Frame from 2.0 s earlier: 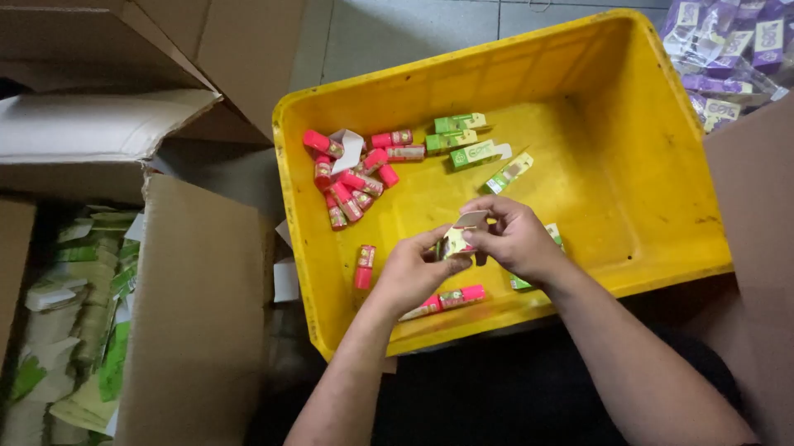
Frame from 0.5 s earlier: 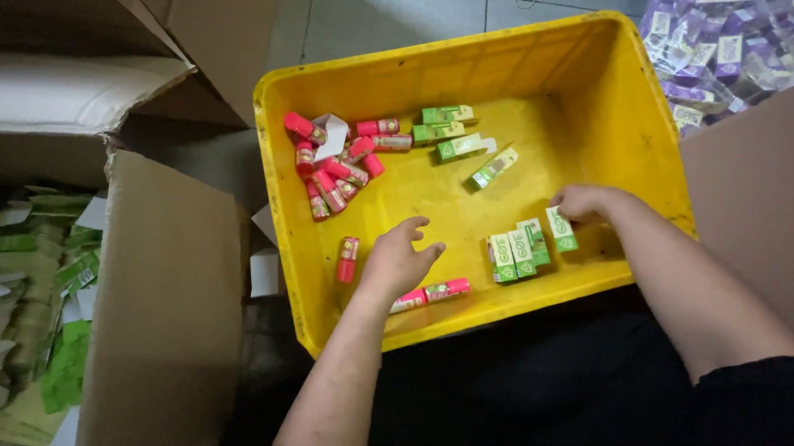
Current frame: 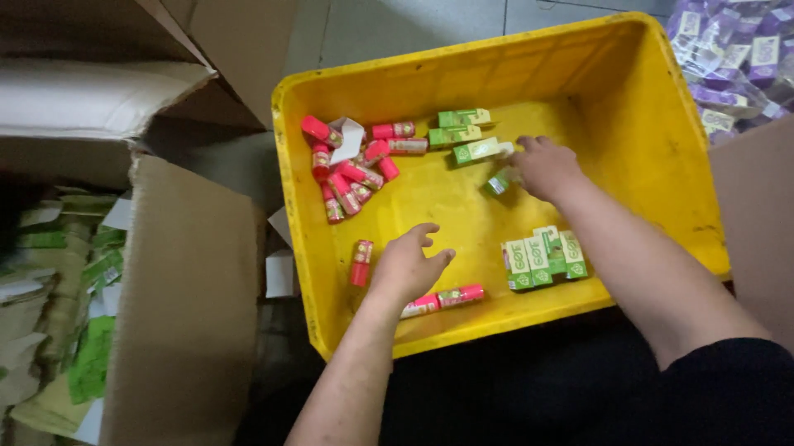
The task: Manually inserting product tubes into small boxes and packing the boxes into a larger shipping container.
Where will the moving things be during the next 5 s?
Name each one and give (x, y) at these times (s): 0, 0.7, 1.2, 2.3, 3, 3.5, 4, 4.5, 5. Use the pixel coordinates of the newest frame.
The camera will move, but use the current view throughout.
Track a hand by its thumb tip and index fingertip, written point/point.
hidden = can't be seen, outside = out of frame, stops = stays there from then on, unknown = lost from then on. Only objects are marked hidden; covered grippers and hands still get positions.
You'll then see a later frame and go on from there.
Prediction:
small green and cream box: (502, 181) (403, 208) (404, 206) (392, 206) (304, 182) (440, 211) (462, 221) (439, 212) (401, 202)
small green and cream box: (478, 151) (474, 151) (489, 177) (427, 206) (348, 161) (468, 193) (476, 207) (467, 192) (433, 177)
pink-capped tube: (361, 263) (361, 263) (361, 263) hidden (374, 254) (545, 191) (535, 185) (474, 188) (436, 172)
left hand: (450, 253)/(433, 230) (424, 227)/(400, 210) (426, 221)/(402, 203) (428, 226)/(410, 204) (366, 184)/(341, 167) (455, 228)/(443, 193) (462, 229)/(458, 199) (455, 224)/(437, 192) (431, 210)/(407, 181)
right hand: (523, 183)/(513, 165) (489, 166)/(490, 146) (517, 166)/(507, 162) (439, 181)/(420, 172) (388, 243)/(385, 240) (525, 217)/(585, 151) (512, 203)/(562, 157) (541, 171)/(532, 165) (456, 296)/(461, 284)

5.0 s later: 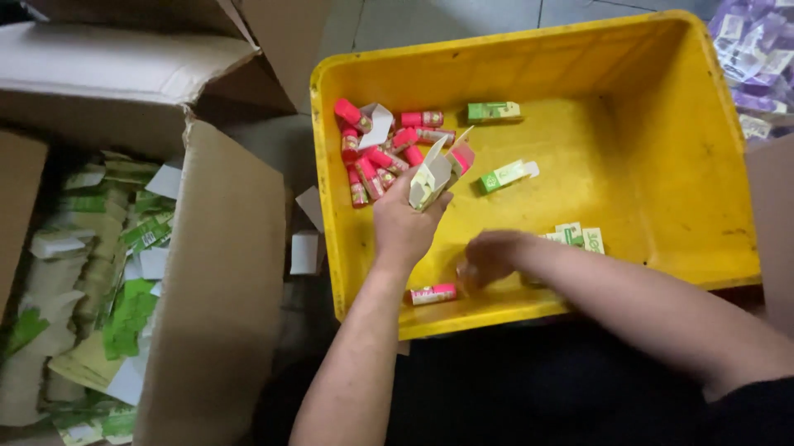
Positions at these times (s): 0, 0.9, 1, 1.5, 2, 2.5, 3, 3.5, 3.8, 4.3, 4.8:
small green and cream box: (428, 182) (469, 206) (470, 207) (488, 223) (484, 216) (466, 208) (467, 211) (472, 213) (465, 211) (497, 218) (492, 245)
small green and cream box: (457, 164) (497, 186) (495, 187) (504, 202) (513, 217) (501, 224) (503, 212) (505, 212) (499, 207) (541, 233) (539, 225)
pink-capped tube: (468, 273) (545, 195) (539, 197) (515, 210) (490, 212) (461, 198) (462, 199) (469, 203) (460, 198) (492, 214) hidden
left hand: (453, 196)/(430, 167) (475, 223)/(470, 192) (476, 226)/(473, 193) (486, 241)/(490, 209) (499, 235)/(492, 198) (492, 229)/(479, 208) (498, 238)/(478, 215) (501, 246)/(482, 216) (498, 234)/(476, 216) (499, 229)/(496, 226) (488, 216)/(503, 228)
right hand: (469, 287)/(474, 275) (544, 210)/(561, 179) (540, 212)/(557, 185) (540, 214)/(513, 227) (510, 212)/(497, 198) (491, 229)/(489, 220) (495, 230)/(495, 207) (507, 219)/(508, 215) (496, 228)/(490, 209) (520, 223)/(509, 198) (500, 223)/(494, 201)

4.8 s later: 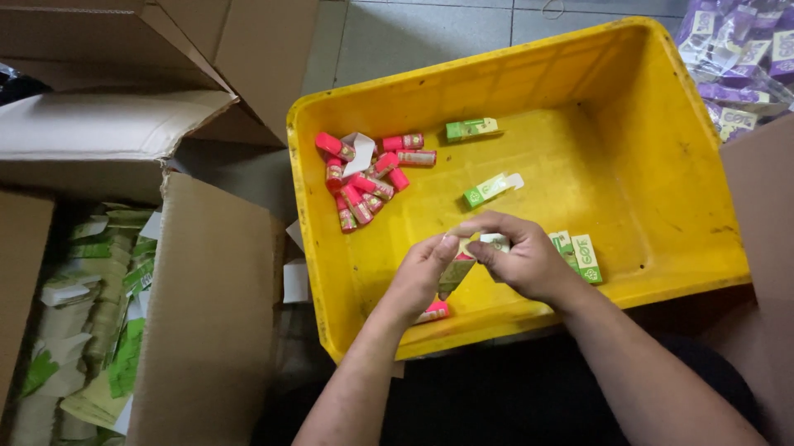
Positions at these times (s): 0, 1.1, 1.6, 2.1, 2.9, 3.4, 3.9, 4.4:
small green and cream box: (455, 266) (449, 248) (455, 254) (488, 244) (547, 268) stops
small green and cream box: (495, 245) (490, 253) (483, 240) (506, 228) (571, 270) (566, 262) stops
small green and cream box: (488, 190) (488, 190) (488, 190) (488, 190) (488, 190) (476, 193) (338, 216) (326, 217)
small green and cream box: (471, 129) (471, 129) (471, 129) (471, 129) (471, 129) (471, 129) (471, 129) (481, 165)
left hand: (456, 237)/(474, 248) (478, 270)/(456, 256) (485, 274)/(466, 230) (500, 291)/(444, 216) (473, 267)/(462, 246) (461, 262)/(450, 240) (390, 237)/(372, 222) (394, 233)/(376, 215)
right hand: (467, 243)/(460, 223) (487, 239)/(460, 210) (488, 269)/(466, 203) (483, 243)/(489, 202) (550, 250)/(546, 234) (506, 204)/(491, 174) (444, 163)/(435, 127) (491, 172)/(484, 156)

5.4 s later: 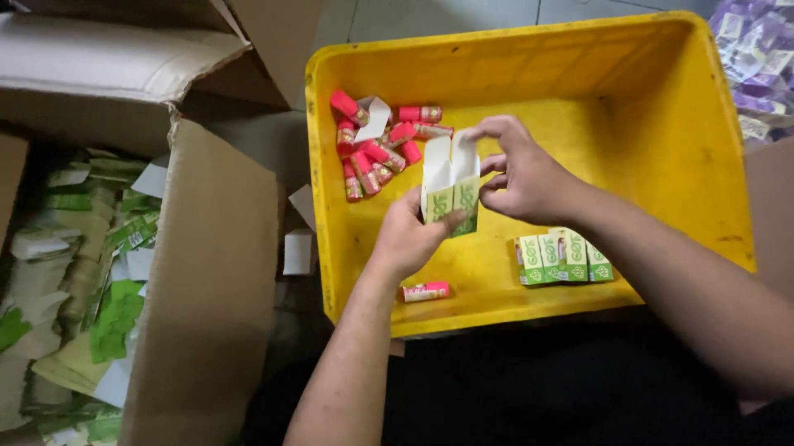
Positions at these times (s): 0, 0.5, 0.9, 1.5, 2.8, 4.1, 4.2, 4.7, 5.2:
small green and cream box: (438, 198) (376, 172) (353, 165) (359, 169) (524, 236) (530, 239) (523, 233) (519, 227) (528, 229)
small green and cream box: (465, 196) (414, 167) (403, 164) (403, 164) (499, 214) (508, 235) (507, 230) (495, 234) (496, 222)
pink-capped tube: (426, 291) (426, 291) (439, 245) hidden (597, 194) (473, 225) (462, 215) stops
pink-capped tube: (432, 130) (432, 130) (432, 130) (444, 149) (507, 217) (523, 242) (524, 235) hidden hidden
left hand: (468, 216)/(454, 197) (419, 178)/(399, 168) (402, 170)/(384, 164) (405, 174)/(382, 166) (499, 247)/(493, 213) (515, 257)/(503, 219) (516, 253)/(502, 219) (512, 243)/(494, 221) (514, 258)/(493, 231)
right hand: (490, 193)/(466, 136) (455, 296)/(448, 286) (442, 251)/(432, 241) (437, 154)/(455, 153) (627, 209)/(667, 161) (522, 231)/(509, 217) (522, 225)/(510, 215) (506, 236)/(506, 228) (516, 240)/(516, 220)

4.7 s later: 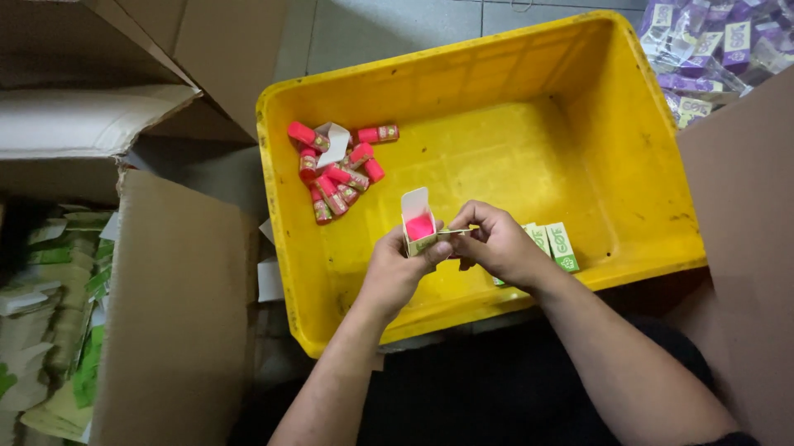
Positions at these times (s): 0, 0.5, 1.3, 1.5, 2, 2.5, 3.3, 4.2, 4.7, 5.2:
small green and cream box: (419, 232) (422, 234) (420, 233) (434, 245) (440, 254) (436, 258) (448, 269) outside outside outside
small green and cream box: (455, 240) (452, 229) (477, 226) (482, 250) (473, 249) (476, 251) (477, 254) outside outside outside
pink-capped tube: (419, 227) (422, 224) (421, 224) (437, 238) hidden hidden hidden hidden hidden hidden
left hand: (455, 247)/(442, 228) (458, 261)/(439, 238) (456, 258)/(435, 235) (467, 279)/(448, 245) (444, 257)/(458, 248) (469, 288)/(452, 260) (473, 279)/(464, 231) outside outside outside
right hand: (449, 241)/(451, 233) (450, 244)/(449, 225) (503, 220)/(493, 208) (482, 251)/(459, 221) (452, 254)/(456, 211) (444, 256)/(447, 248) (509, 279)/(458, 226) unknown

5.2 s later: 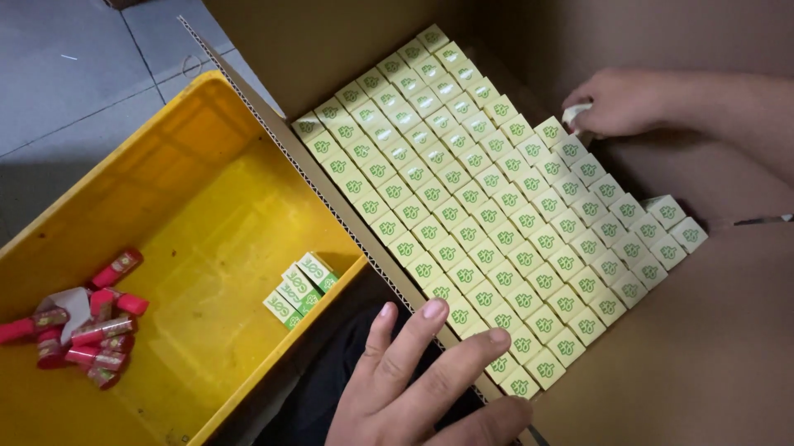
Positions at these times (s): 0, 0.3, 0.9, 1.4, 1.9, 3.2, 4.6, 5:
small green and cream box: (292, 297) (292, 297) (292, 297) (292, 297) (224, 287) (559, 26) (636, 211) (625, 199)
small green and cream box: (303, 285) (303, 285) (303, 285) (303, 285) (226, 272) (598, 11) (656, 205) (643, 187)
small green and cream box: (576, 118) (538, 105) (514, 102) stops
left hand: (522, 407)/(523, 416) (519, 415)/(519, 418) (234, 347)/(216, 315) (231, 371)/(225, 346) (204, 388)/(141, 346) (505, 292)/(525, 200) (459, 282)/(523, 216) (382, 399)/(443, 373)
right hand: (571, 121)/(562, 115) (538, 113)/(527, 93) (377, 146)/(386, 114) (244, 277)/(251, 234) (220, 315)/(228, 252) (601, 37)/outside (644, 180)/(604, 178) (610, 179)/(583, 178)

